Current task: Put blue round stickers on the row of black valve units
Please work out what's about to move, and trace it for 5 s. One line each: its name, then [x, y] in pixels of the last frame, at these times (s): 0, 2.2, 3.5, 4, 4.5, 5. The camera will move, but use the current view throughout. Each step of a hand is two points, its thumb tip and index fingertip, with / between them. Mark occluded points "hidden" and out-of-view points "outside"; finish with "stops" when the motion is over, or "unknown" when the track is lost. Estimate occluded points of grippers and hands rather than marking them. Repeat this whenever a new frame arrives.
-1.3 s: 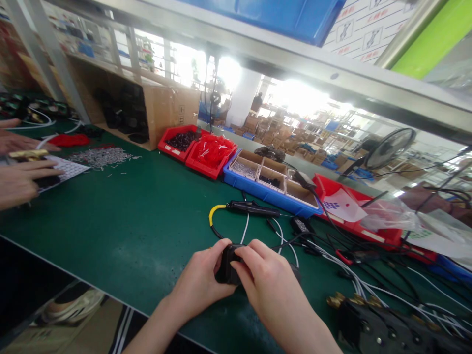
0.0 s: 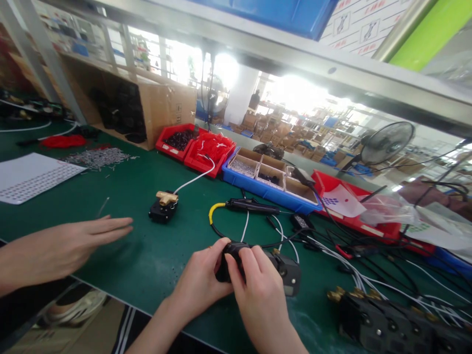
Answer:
black valve unit with white cable: hidden [248, 258] [248, 258] [261, 269] [253, 267] [255, 267]
black valve unit with white cable: [230, 262] [255, 246] [235, 264] hidden hidden hidden
left hand: [232, 276]/[236, 247] [296, 159]/[289, 166] [244, 268]/[255, 249] [250, 271]/[259, 253] [254, 270]/[258, 254] [252, 269]/[257, 258]
right hand: [233, 254]/[234, 268] [311, 242]/[307, 242] [276, 336]/[272, 314] [290, 289]/[280, 280] [266, 263]/[257, 261] [262, 261]/[258, 265]

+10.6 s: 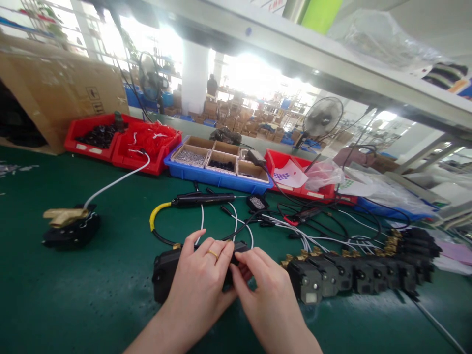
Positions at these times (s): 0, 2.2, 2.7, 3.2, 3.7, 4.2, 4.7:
right hand: [237, 263]/[229, 264] [252, 199]/[256, 200] [248, 262]/[242, 270] [241, 284]/[230, 284] [234, 277]/[225, 269] [233, 275]/[226, 275] [232, 274]/[226, 278]

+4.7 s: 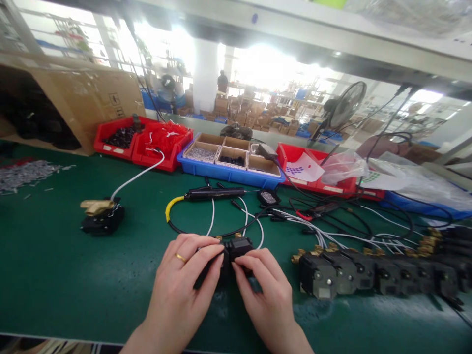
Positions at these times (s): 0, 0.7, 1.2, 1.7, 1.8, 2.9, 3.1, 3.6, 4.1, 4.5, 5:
black valve unit with white cable: [185, 262] [185, 262] [185, 262] [185, 262] [185, 262] [179, 266] [174, 266] [171, 266] [172, 265] [174, 267] [186, 264]
left hand: [216, 255]/[225, 251] [215, 252]/[224, 247] [208, 254]/[217, 245] [168, 264]/[173, 243] [172, 265]/[175, 242] [160, 259]/[180, 247] [159, 258]/[179, 247] [154, 258]/[179, 247] [153, 258]/[179, 248] [155, 258]/[179, 248] [173, 259]/[179, 246]
right hand: [240, 263]/[234, 266] [243, 261]/[234, 261] [292, 214]/[287, 214] [261, 199]/[265, 199] [261, 199]/[265, 200] [193, 271]/[188, 282] [176, 269]/[169, 278] [176, 263]/[171, 274] [175, 265]/[170, 276] [177, 258]/[173, 269] [278, 189]/[274, 191]

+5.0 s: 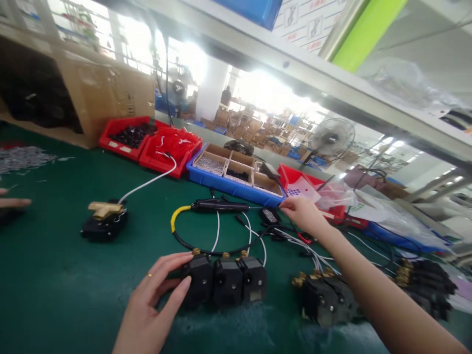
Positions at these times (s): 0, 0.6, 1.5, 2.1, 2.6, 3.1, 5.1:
black electric screwdriver: [321, 237] [321, 237] [321, 237] [321, 237] [321, 237] [321, 237] [316, 228]
right hand: [283, 209]/[279, 211] [266, 216]/[269, 218] [275, 219]/[271, 222] [240, 336]/[227, 352] [227, 340]/[218, 353] [231, 322]/[222, 327] [324, 218]/[326, 216]

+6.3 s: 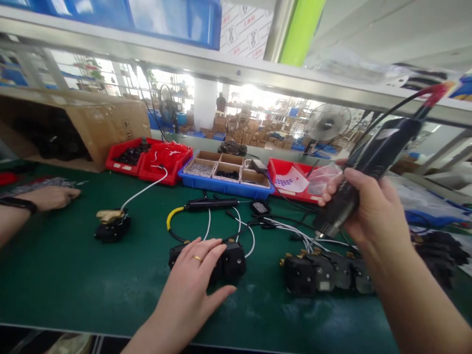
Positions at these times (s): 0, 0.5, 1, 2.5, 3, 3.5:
black electric screwdriver: [367, 175] [322, 227] [284, 182] [258, 161] [253, 162] [280, 161]
black valve unit with white cable: [233, 262] [239, 247] [233, 232] [235, 234] stops
left hand: [224, 280]/[227, 247] [236, 258]/[240, 239] [230, 242]/[241, 220] [236, 226]/[241, 222] [236, 227]/[241, 223] [236, 232]/[241, 224]
right hand: [337, 171]/[340, 170] [363, 192]/[302, 200] [310, 162]/[275, 168] [263, 153]/[239, 162] [259, 153]/[236, 164] [288, 148]/[255, 165]

